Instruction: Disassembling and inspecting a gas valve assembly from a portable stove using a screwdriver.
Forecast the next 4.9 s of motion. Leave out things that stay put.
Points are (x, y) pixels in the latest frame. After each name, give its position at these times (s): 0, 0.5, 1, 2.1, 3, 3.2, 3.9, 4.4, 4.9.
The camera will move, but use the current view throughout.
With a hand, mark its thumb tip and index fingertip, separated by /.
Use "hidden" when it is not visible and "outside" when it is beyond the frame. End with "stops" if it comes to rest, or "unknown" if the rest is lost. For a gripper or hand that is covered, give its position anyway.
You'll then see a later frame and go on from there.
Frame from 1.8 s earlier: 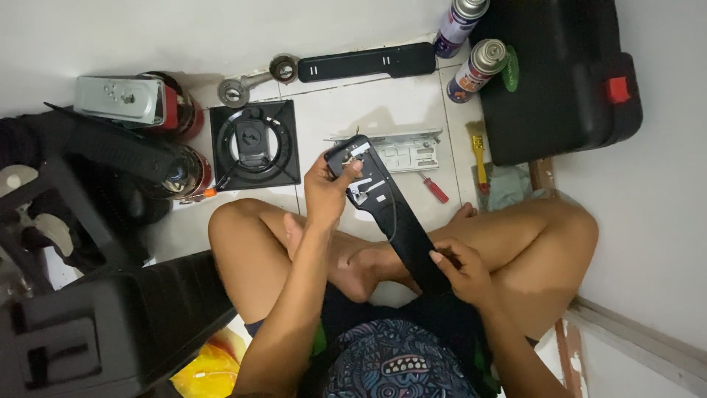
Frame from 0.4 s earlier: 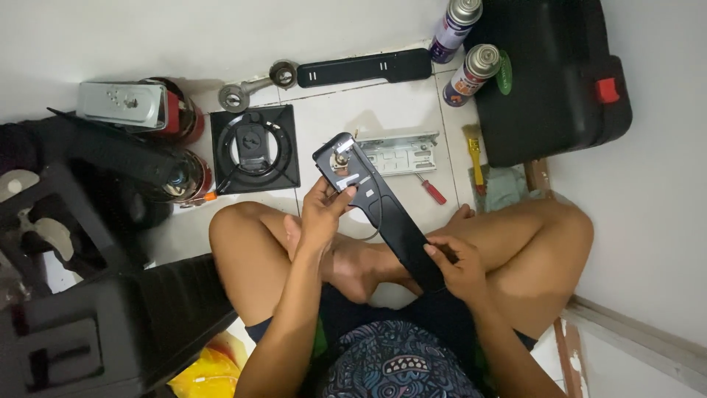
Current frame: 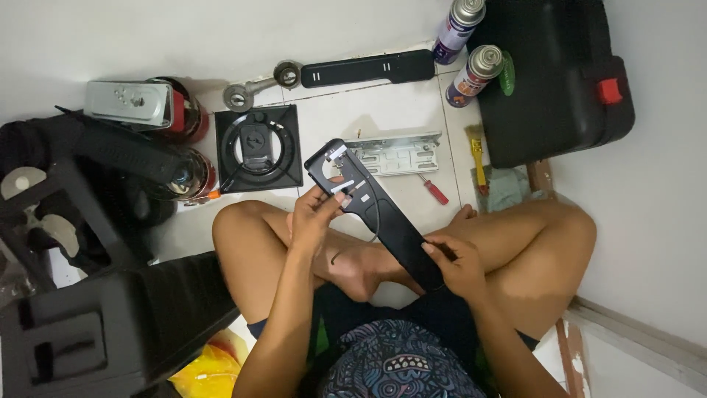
black stove panel with igniter wire: (376, 213) (372, 215) (380, 208) (399, 198) (388, 203) (390, 200) (392, 190) (360, 81) (365, 57)
left hand: (342, 194)/(339, 181) (322, 187)/(332, 194) (298, 177)/(306, 173) (308, 176)/(325, 202) (338, 161)/(352, 172) (319, 160)/(343, 162) (380, 236)/(386, 227) (308, 107)/(315, 103) (359, 72)/(339, 55)
right hand: (425, 245)/(425, 240) (423, 246)/(423, 241) (429, 245)/(430, 240) (443, 241)/(443, 235) (432, 248)/(432, 242) (433, 244)/(434, 239) (420, 237)/(418, 231) (447, 227)/(443, 221) (446, 220)/(447, 214)

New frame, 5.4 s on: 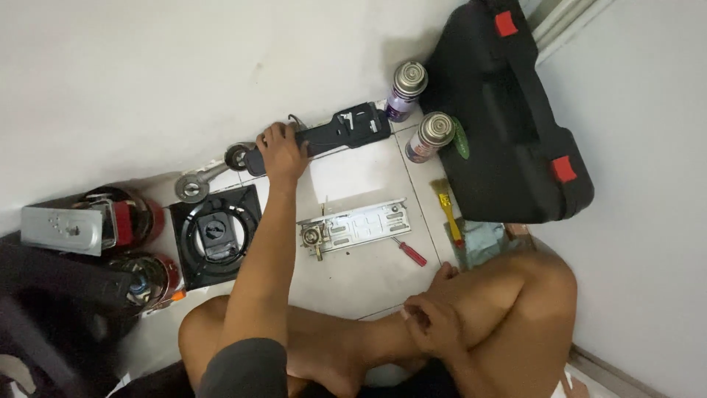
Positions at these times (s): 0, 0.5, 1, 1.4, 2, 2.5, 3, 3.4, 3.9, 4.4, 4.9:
silver metal bracket with gas valve: (355, 227) (355, 227) (355, 227) (351, 242) (352, 231) (350, 229) (342, 221) (351, 207) (376, 208) (379, 210) (369, 217)
red-handled screwdriver: (409, 250) (409, 250) (399, 243) (402, 265) (394, 256) (392, 247) (398, 237) stops
left hand: (306, 143)/(293, 124) (279, 234)/(278, 226) (279, 245)/(272, 239) (305, 240)/(309, 230) (307, 246)/(312, 238) (307, 245)/(313, 244) (300, 258)/(311, 253) (354, 262)/(360, 262) (379, 265)/(385, 271) (373, 270)/(374, 273) (367, 283)/(354, 259)
right hand: (407, 316)/(407, 306) (397, 275)/(400, 251) (409, 275)/(412, 257) (407, 294)/(414, 286) (395, 288)/(402, 276) (394, 275)/(395, 265) (403, 272)/(401, 265) (387, 264)/(389, 262) (382, 260)/(392, 257) (384, 261)/(392, 260) (380, 270)/(395, 252)

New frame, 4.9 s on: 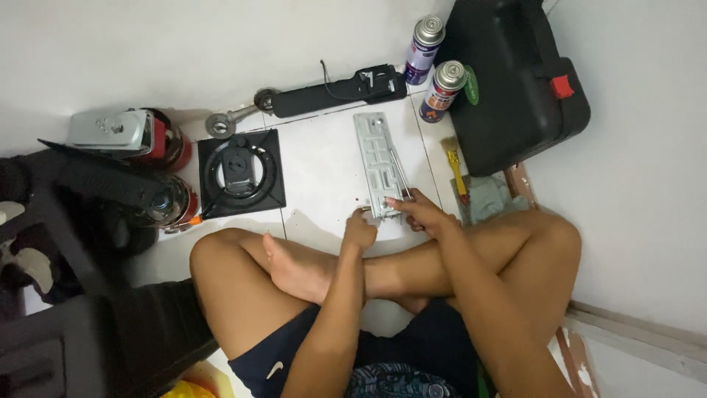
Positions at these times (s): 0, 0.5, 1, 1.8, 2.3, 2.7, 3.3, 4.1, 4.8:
silver metal bracket with gas valve: (379, 165) (346, 194) (331, 204) (333, 195) (337, 195) (340, 194) (339, 195) stops
red-handled screwdriver: (408, 191) (406, 186) (405, 185) (415, 186) (422, 213) (398, 219) (395, 221) (383, 210) (389, 208)
left hand: (373, 227)/(362, 209) (365, 211)/(360, 207) (361, 207)/(356, 209) (361, 197)/(362, 201) (366, 195)/(368, 200) (371, 199)/(367, 207) stops
right hand: (386, 200)/(401, 196) (384, 204)/(398, 185) (396, 200)/(403, 186) (416, 197)/(418, 187) (427, 212)/(432, 209) (398, 221)/(398, 218) (392, 221)/(393, 220) (387, 199)/(400, 215) (396, 212)/(401, 213)

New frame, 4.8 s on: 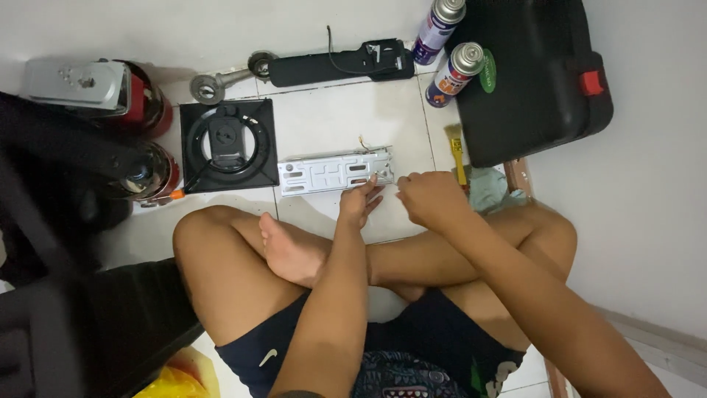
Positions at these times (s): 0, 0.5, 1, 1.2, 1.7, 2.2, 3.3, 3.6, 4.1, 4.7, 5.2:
left hand: (376, 177)/(367, 182) (373, 176)/(368, 182) (373, 175)/(366, 183) (372, 174)/(364, 183) (367, 172)/(365, 183) (369, 173)/(369, 185) (366, 173)/(368, 184) (368, 175)/(373, 187) (365, 173)/(375, 158) (369, 173)/(373, 168) (370, 172)/(374, 168)
right hand: (407, 192)/(412, 194) (405, 178)/(415, 180) (382, 191)/(394, 183) (389, 196)/(394, 185) (389, 204)/(407, 195) (409, 197)/(416, 187) (417, 179)/(400, 169) (400, 189)/(405, 186) (412, 191)/(403, 190) (419, 199)/(408, 185) (399, 205)/(392, 194)

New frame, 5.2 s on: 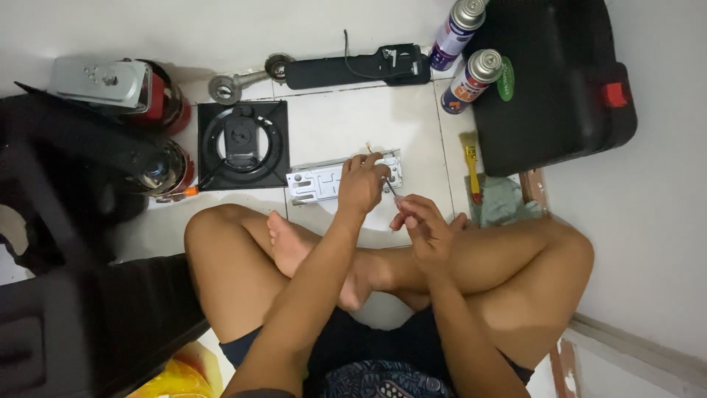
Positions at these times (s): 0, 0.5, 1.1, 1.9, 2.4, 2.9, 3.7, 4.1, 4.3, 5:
red-handled screwdriver: (400, 202) (404, 204) (414, 201) (485, 209) (465, 204) (461, 203) (432, 205) (436, 206) (438, 205) (422, 205)
left hand: (381, 182)/(385, 178) (383, 183)/(381, 175) (385, 180)/(381, 169) (332, 151)/(328, 150) (232, 178)/(233, 185) (236, 174)/(236, 170) (398, 198)/(401, 164) (395, 187)/(399, 168) (393, 184)/(401, 169) (396, 180)/(402, 170)
right hand: (407, 217)/(401, 206) (405, 218)/(414, 208) (423, 210)/(428, 201) (523, 199)/(524, 197) (500, 192)/(501, 188) (503, 195)/(497, 187) (448, 220)/(444, 210) (449, 218)/(447, 210) (449, 217)/(448, 208) (432, 215)/(431, 201)

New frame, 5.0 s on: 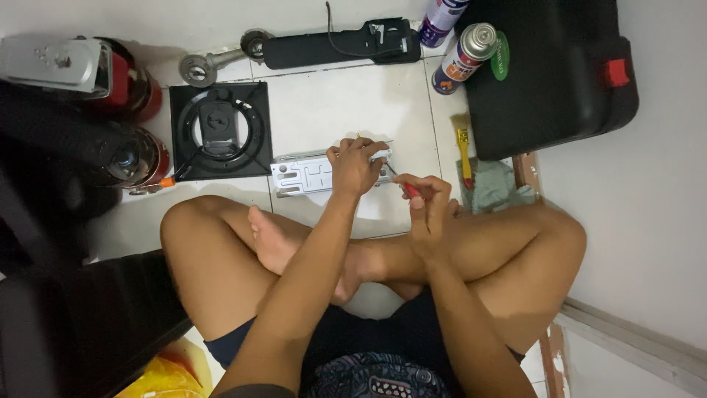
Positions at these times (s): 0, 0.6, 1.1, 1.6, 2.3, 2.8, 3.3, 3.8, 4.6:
right hand: (416, 197)/(415, 182) (444, 184)/(421, 190) (418, 190)/(407, 205) (419, 182)/(419, 179) (408, 187)/(407, 177) (430, 181)/(433, 177) (447, 182)/(439, 175) (442, 185)/(425, 175) (421, 196)/(426, 181)

